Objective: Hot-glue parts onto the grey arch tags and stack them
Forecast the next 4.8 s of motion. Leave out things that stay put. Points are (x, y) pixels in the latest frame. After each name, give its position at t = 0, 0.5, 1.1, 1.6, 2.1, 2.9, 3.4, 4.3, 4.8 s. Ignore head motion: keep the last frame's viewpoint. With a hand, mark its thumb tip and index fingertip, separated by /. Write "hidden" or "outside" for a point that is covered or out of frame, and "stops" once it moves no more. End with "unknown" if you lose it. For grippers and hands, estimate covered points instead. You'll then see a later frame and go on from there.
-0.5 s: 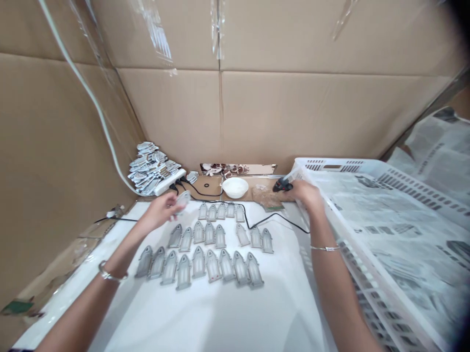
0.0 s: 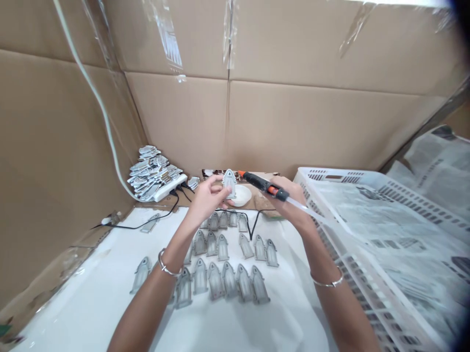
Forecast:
black and orange hot glue gun: (264, 185) (257, 193) (260, 191) (283, 202) (270, 184) (258, 194) (258, 195) (276, 191) (286, 199)
grey arch tag: (229, 184) (231, 184) (229, 185) (230, 183) (229, 192) (233, 193) (233, 193) (232, 194) (203, 190)
left hand: (237, 189)/(227, 181) (240, 190)/(231, 182) (237, 190)/(227, 183) (232, 191)/(224, 190) (234, 188)/(227, 192) (236, 189)/(230, 191) (237, 190)/(231, 191) (237, 191)/(230, 192) (210, 186)/(202, 189)
right hand: (265, 190)/(268, 196) (264, 196)/(261, 199) (266, 189)/(265, 193) (288, 212)/(292, 213) (267, 188)/(272, 194) (267, 197)/(264, 200) (268, 197)/(263, 201) (276, 196)/(277, 194) (286, 207)/(292, 205)

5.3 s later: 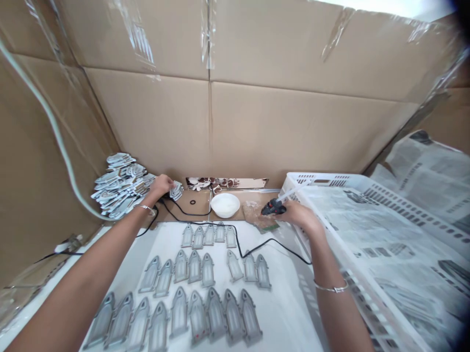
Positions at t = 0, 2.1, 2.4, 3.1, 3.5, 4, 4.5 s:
black and orange hot glue gun: (273, 207) (271, 208) (274, 209) (245, 211) (244, 212) (247, 204) (275, 209)
grey arch tag: (101, 321) (99, 327) (107, 289) (204, 205) (207, 205) (206, 205) (215, 213)
left hand: (178, 186)/(174, 187) (119, 311)/(94, 319) (127, 279)/(104, 291) (216, 212)/(210, 199) (218, 213)/(215, 200) (216, 213)/(212, 201) (218, 211)/(207, 216)
right hand: (275, 215)/(279, 214) (272, 217)/(275, 213) (278, 221)/(281, 219) (247, 213)/(247, 217) (247, 211)/(249, 218) (254, 203)/(255, 211) (277, 220)/(283, 215)

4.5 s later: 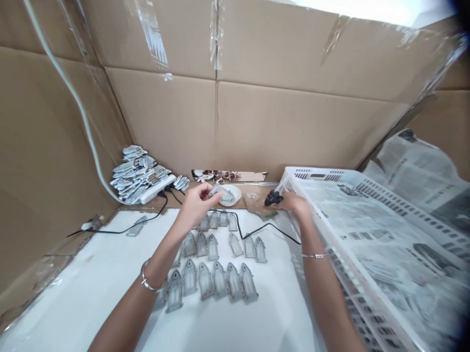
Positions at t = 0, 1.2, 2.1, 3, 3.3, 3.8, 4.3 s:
black and orange hot glue gun: (273, 198) (244, 193) (248, 189) (272, 196) (272, 195) (269, 199) (254, 183)
grey arch tag: (222, 193) (220, 194) (218, 194) (178, 178) hidden hidden hidden
grey arch tag: (163, 250) (163, 250) (163, 250) (163, 250) (163, 250) (166, 247) (202, 192)
left hand: (224, 194)/(214, 199) (223, 192)/(217, 193) (222, 192)/(216, 193) (178, 174)/(176, 175) (177, 181)/(173, 186) (171, 254)/(159, 250) (207, 195)/(198, 190)
right hand: (275, 208)/(280, 204) (248, 195)/(250, 200) (253, 192)/(253, 195) (271, 203)/(276, 201) (270, 203)/(275, 200) (272, 208)/(277, 210) (255, 186)/(257, 189)

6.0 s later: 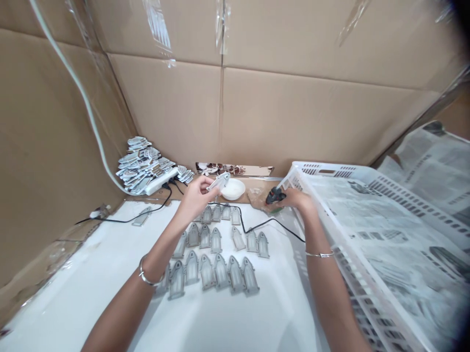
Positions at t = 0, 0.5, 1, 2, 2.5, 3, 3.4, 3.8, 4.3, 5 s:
black and orange hot glue gun: (275, 196) (256, 183) (248, 189) (279, 194) (279, 191) (274, 195) (277, 188) (253, 183) (248, 189) (265, 182)
grey arch tag: (220, 183) (220, 190) (222, 191) (191, 181) (181, 169) hidden hidden hidden hidden hidden
grey arch tag: (147, 268) (147, 268) (147, 268) (147, 268) (147, 268) (146, 269) (150, 255) (215, 178) (220, 179) (219, 179)
left hand: (223, 187)/(214, 188) (223, 187)/(214, 194) (225, 188)/(220, 193) (193, 178)/(190, 178) (184, 163)/(181, 164) (153, 273)/(142, 269) (160, 252)/(142, 253) (226, 183)/(218, 181) (228, 188)/(226, 180) (226, 189)/(220, 186)
right hand: (276, 206)/(281, 200) (257, 187)/(257, 189) (251, 190)/(252, 194) (281, 204)/(287, 206) (280, 200)/(283, 199) (276, 206)/(281, 207) (277, 196)/(278, 194) (257, 185)/(255, 190) (254, 188)/(251, 193) (265, 187)/(269, 188)

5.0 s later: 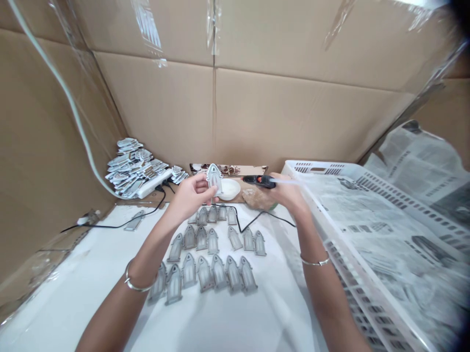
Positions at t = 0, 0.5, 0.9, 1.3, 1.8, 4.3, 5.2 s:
black and orange hot glue gun: (260, 181) (272, 185) (253, 181) (247, 184) (245, 186) (273, 192) (251, 181)
grey arch tag: (214, 179) (222, 188) (216, 187) (219, 187) (218, 188) hidden hidden
grey arch tag: (158, 282) (158, 282) (158, 282) (158, 282) (158, 282) (158, 279) (220, 172)
left hand: (222, 188)/(215, 186) (223, 191)/(214, 196) (220, 184)/(210, 192) (222, 184)/(215, 191) (222, 185)/(214, 192) (164, 271)/(149, 276) (227, 179)/(219, 169)
right hand: (260, 186)/(264, 187) (275, 195)/(276, 194) (247, 184)/(255, 189) (244, 189)/(252, 193) (246, 189)/(251, 195) (277, 202)/(279, 202) (254, 186)/(251, 187)

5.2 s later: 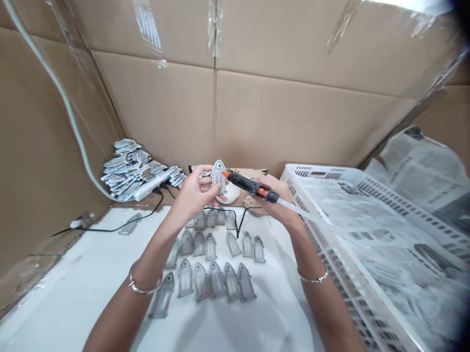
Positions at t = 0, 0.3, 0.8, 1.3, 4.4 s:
black and orange hot glue gun: (251, 186) (252, 187) (248, 186) (269, 197) hidden
left hand: (227, 184)/(218, 173) (228, 185)/(220, 172) (225, 185)/(219, 174) (222, 185)/(213, 189) (178, 254)/(166, 254)
right hand: (254, 191)/(251, 192) (254, 191)/(251, 193) (255, 187)/(254, 192) (273, 207)/(276, 205) unknown

